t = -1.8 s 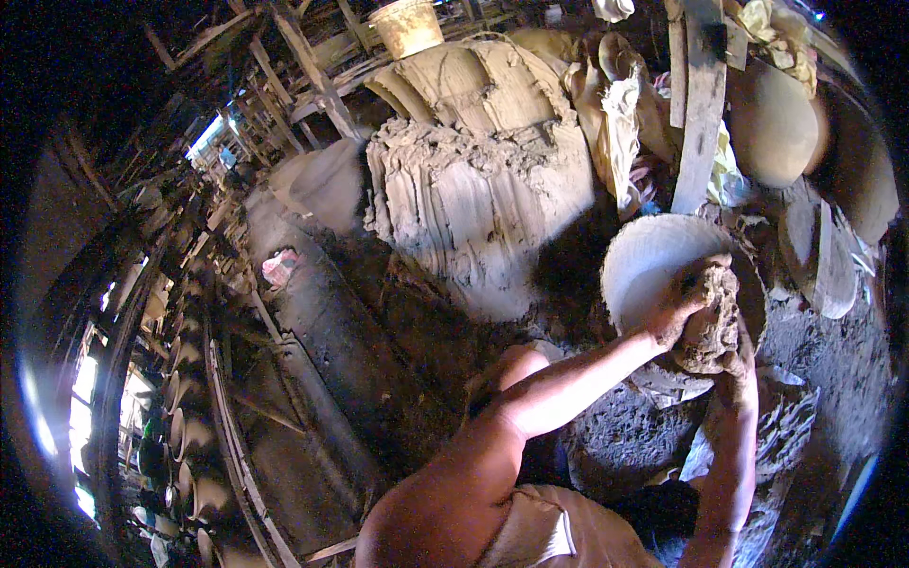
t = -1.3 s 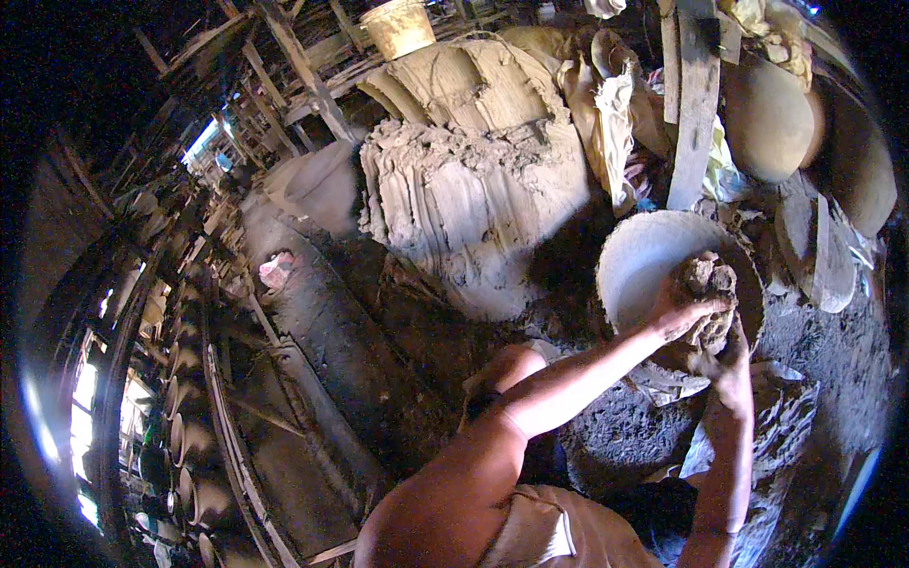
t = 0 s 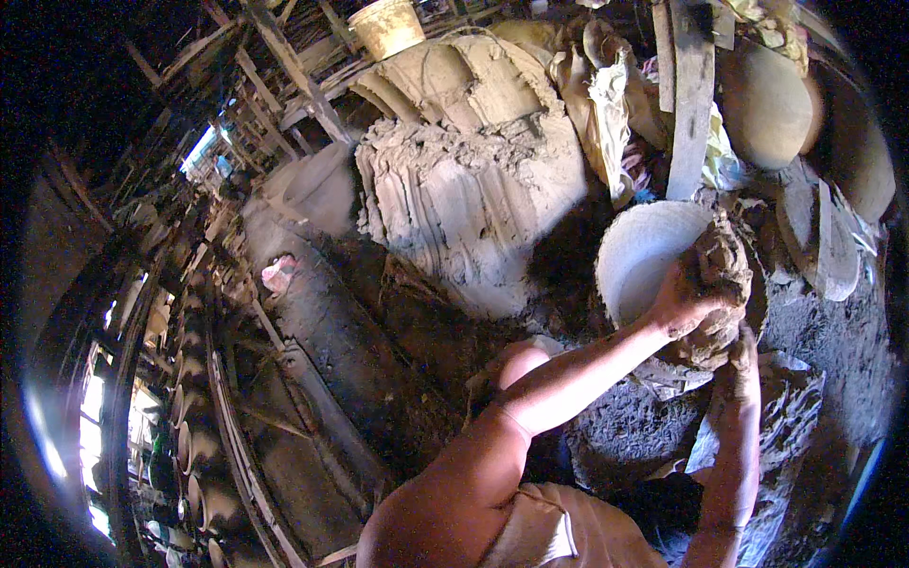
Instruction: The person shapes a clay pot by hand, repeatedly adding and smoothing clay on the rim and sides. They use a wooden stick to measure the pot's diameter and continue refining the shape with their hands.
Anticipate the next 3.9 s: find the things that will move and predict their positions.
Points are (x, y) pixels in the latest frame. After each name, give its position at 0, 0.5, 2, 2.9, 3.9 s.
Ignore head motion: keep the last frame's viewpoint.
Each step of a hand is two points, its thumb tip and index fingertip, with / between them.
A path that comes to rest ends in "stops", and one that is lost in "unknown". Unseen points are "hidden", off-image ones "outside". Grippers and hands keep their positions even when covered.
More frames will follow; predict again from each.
thick roll of wet clay: (719, 288) (720, 275) (705, 282) (676, 284) (668, 273)
left hand: (734, 309)/(730, 253) (734, 295)/(722, 241) (719, 253)/(710, 216) (696, 263)/(646, 191) (697, 242)/(675, 204)
right hand: (724, 352)/(709, 307) (704, 346)/(711, 300) (685, 349)/(715, 288) (659, 329)/(696, 281) (653, 300)/(671, 266)

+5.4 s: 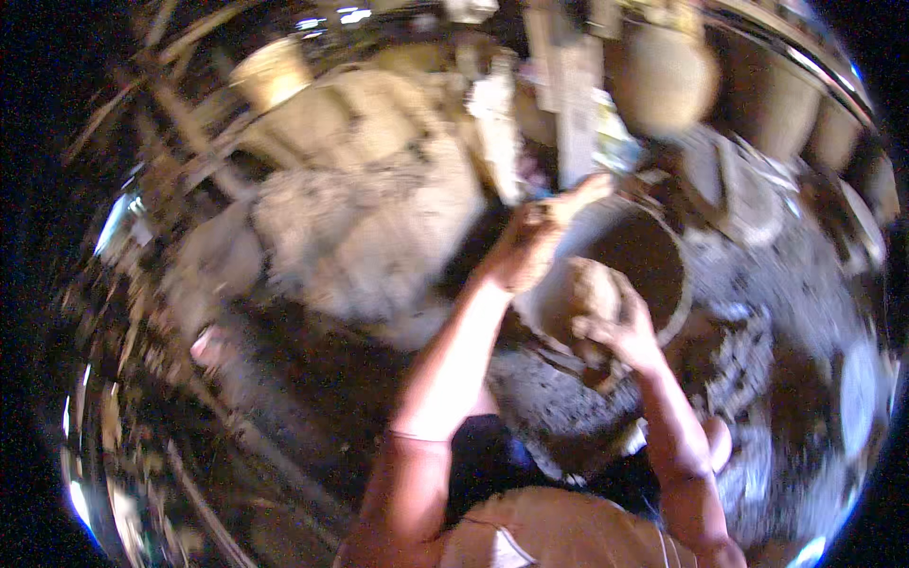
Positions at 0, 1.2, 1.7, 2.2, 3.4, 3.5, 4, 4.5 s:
thick roll of wet clay: (594, 310) (584, 248) (564, 284) (550, 290) (557, 300) stops
left hand: (595, 231)/(611, 195) (494, 253)/(512, 256) (478, 256)/(499, 259) (498, 252)/(508, 257) (494, 253)/(507, 247) (491, 245)/(508, 237) (493, 251)/(508, 248) (497, 261)/(506, 254)
right hand: (580, 328)/(589, 267) (566, 251)/(567, 211) (549, 304)/(531, 285) (534, 302)/(532, 294) (532, 311)/(526, 300) (529, 311)/(517, 297) (526, 312)/(518, 299) (532, 309)/(531, 297)

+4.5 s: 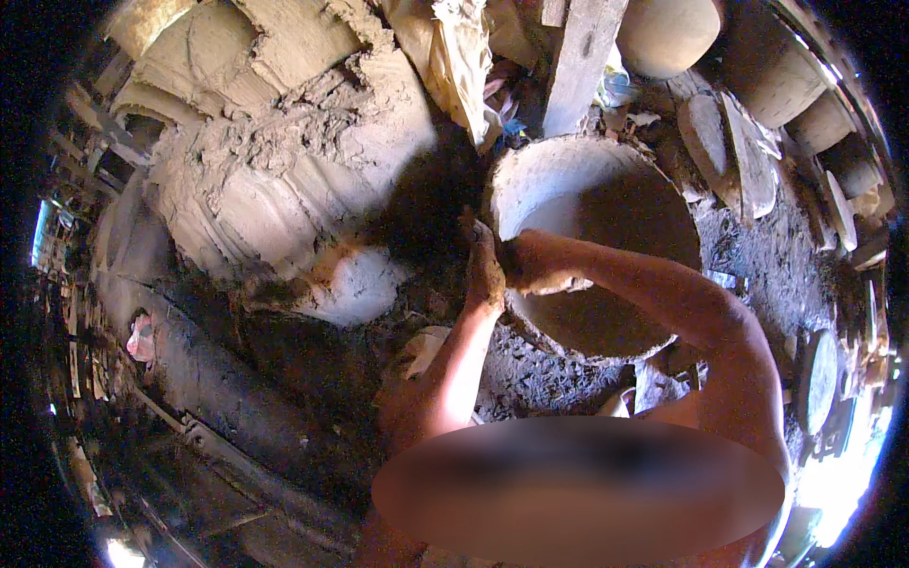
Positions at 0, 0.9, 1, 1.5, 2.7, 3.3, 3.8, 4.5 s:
thick roll of wet clay: (544, 277) (547, 283) (545, 279) (537, 282) (527, 257) (515, 267) (501, 262) hidden
left hand: (471, 231)/(477, 214) (442, 216)/(479, 199) (460, 228)/(490, 221) (445, 215)/(485, 201) (463, 206)/(489, 194) (463, 217)/(486, 218) (460, 231)/(483, 222) (441, 222)/(468, 208)
right hand: (518, 291)/(514, 274) (526, 302)/(495, 263) (525, 284)/(507, 254) (522, 297)/(501, 269) (521, 294)/(513, 277) (517, 288)/(504, 270) (508, 279)/(495, 266) (525, 288)/(504, 256)

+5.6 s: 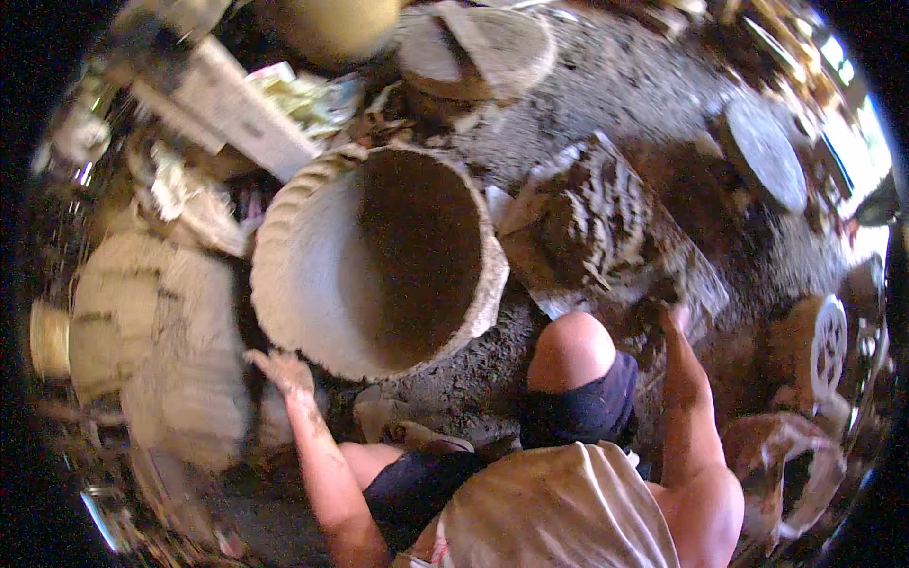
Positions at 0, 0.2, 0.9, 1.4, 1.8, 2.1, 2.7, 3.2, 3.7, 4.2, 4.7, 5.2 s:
wide unfinished clay pot: (376, 261) (377, 259) (377, 258) (360, 265) (359, 266) (365, 264) (370, 261) (358, 266) (352, 272) (360, 267) stops
thick roll of wet clay: (639, 308) (657, 309) (378, 171) (323, 301) (350, 306) (342, 307) (355, 321) (363, 328) (362, 315) (365, 314) (348, 322) (349, 322)
left hand: (243, 356)/(274, 336) (250, 351)/(282, 322) (262, 337)/(286, 308) (262, 321)/(286, 290) (253, 319)/(271, 290) (272, 326)/(292, 301) (277, 329)/(296, 311) (264, 328)/(290, 305) (255, 336)/(268, 306) (275, 336)/(288, 306) (276, 339)/(293, 310) (278, 336)/(301, 310)
right hand: (653, 301)/(673, 291) (674, 311)/(697, 296) (382, 214)/(363, 158) (328, 316)/(310, 308) (334, 347)/(315, 337) (336, 328)/(325, 324) (344, 339)/(334, 321) (340, 348)/(323, 333) (352, 351)/(325, 340) (353, 345)/(342, 338) (344, 346)/(336, 337) (336, 339)/(334, 332)

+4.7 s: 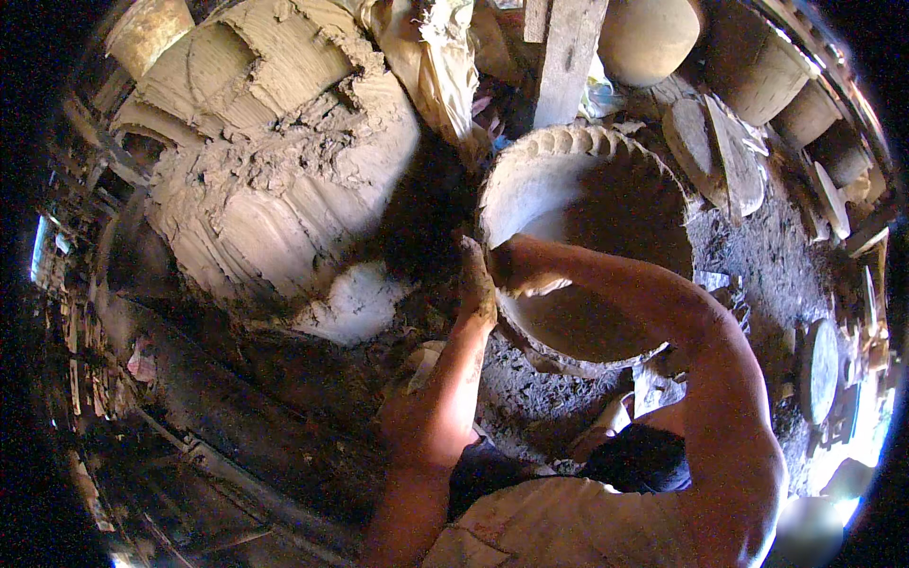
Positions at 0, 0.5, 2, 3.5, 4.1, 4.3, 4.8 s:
wide unfinished clay pot: (585, 247) (585, 246) (592, 246) (587, 249) (573, 240) (572, 236) (557, 234)
thick roll of wet clay: (525, 278) (527, 280) (508, 290) (500, 267) hidden hidden hidden
left hand: (459, 241)/(478, 227) (457, 239)/(478, 232) (454, 234)/(482, 229) (436, 242)/(459, 232) (420, 223)/(459, 209) (411, 211)/(427, 201) (408, 211)/(445, 212)
right hand: (506, 297)/(498, 282) (504, 285)/(499, 277) (514, 311)/(502, 295) (498, 281)/(499, 273) (692, 292)/(684, 262) (748, 362)/(748, 346) (684, 424)/(699, 424)

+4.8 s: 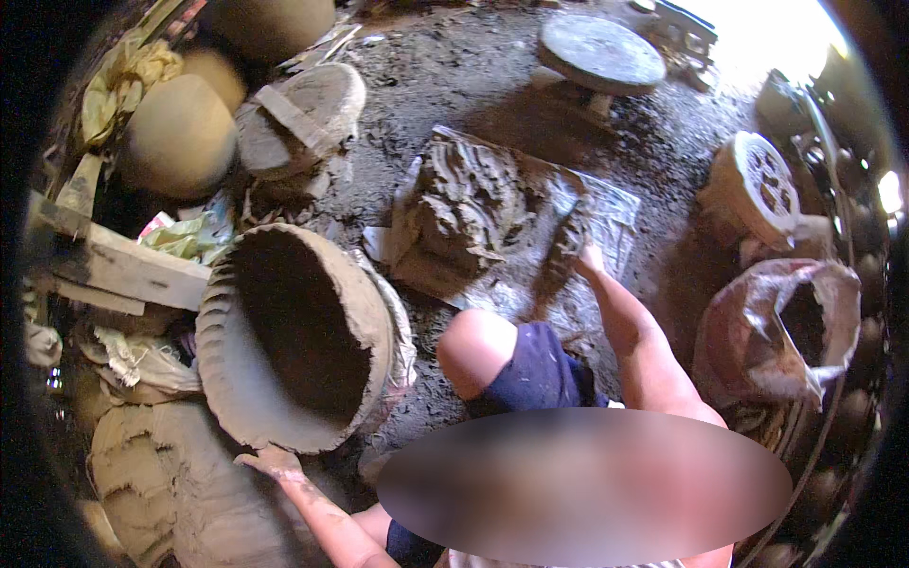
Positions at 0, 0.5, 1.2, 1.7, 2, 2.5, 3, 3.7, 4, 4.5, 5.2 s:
wide unfinished clay pot: (295, 338) (301, 341) (293, 338) (272, 361) (271, 359) (266, 366) (265, 368) (267, 367) (274, 358) (274, 360) (267, 368)
thick roll of wet clay: (564, 253) (577, 257) (316, 142) (268, 385) (275, 394) (290, 398) (296, 398) (305, 404) (303, 397) (303, 396) (294, 401)
left hand: (234, 457)/(250, 421) (247, 481)/(261, 454) (250, 449)/(261, 410) (235, 449)/(251, 420) (238, 430)/(246, 401) (239, 436)/(245, 404) (243, 434)/(250, 402) (246, 441)/(250, 411) (257, 439)/(264, 405) (253, 445)/(262, 412) (251, 448)/(255, 411)
right hand: (567, 251)/(580, 229) (583, 229)/(582, 218) (328, 178)/(313, 104) (271, 414)/(250, 403) (294, 399)/(270, 392) (302, 430)/(283, 422) (307, 436)/(294, 435) (306, 432)/(292, 425) (310, 417)/(293, 415) (310, 417)/(285, 408) (296, 423)/(286, 414)

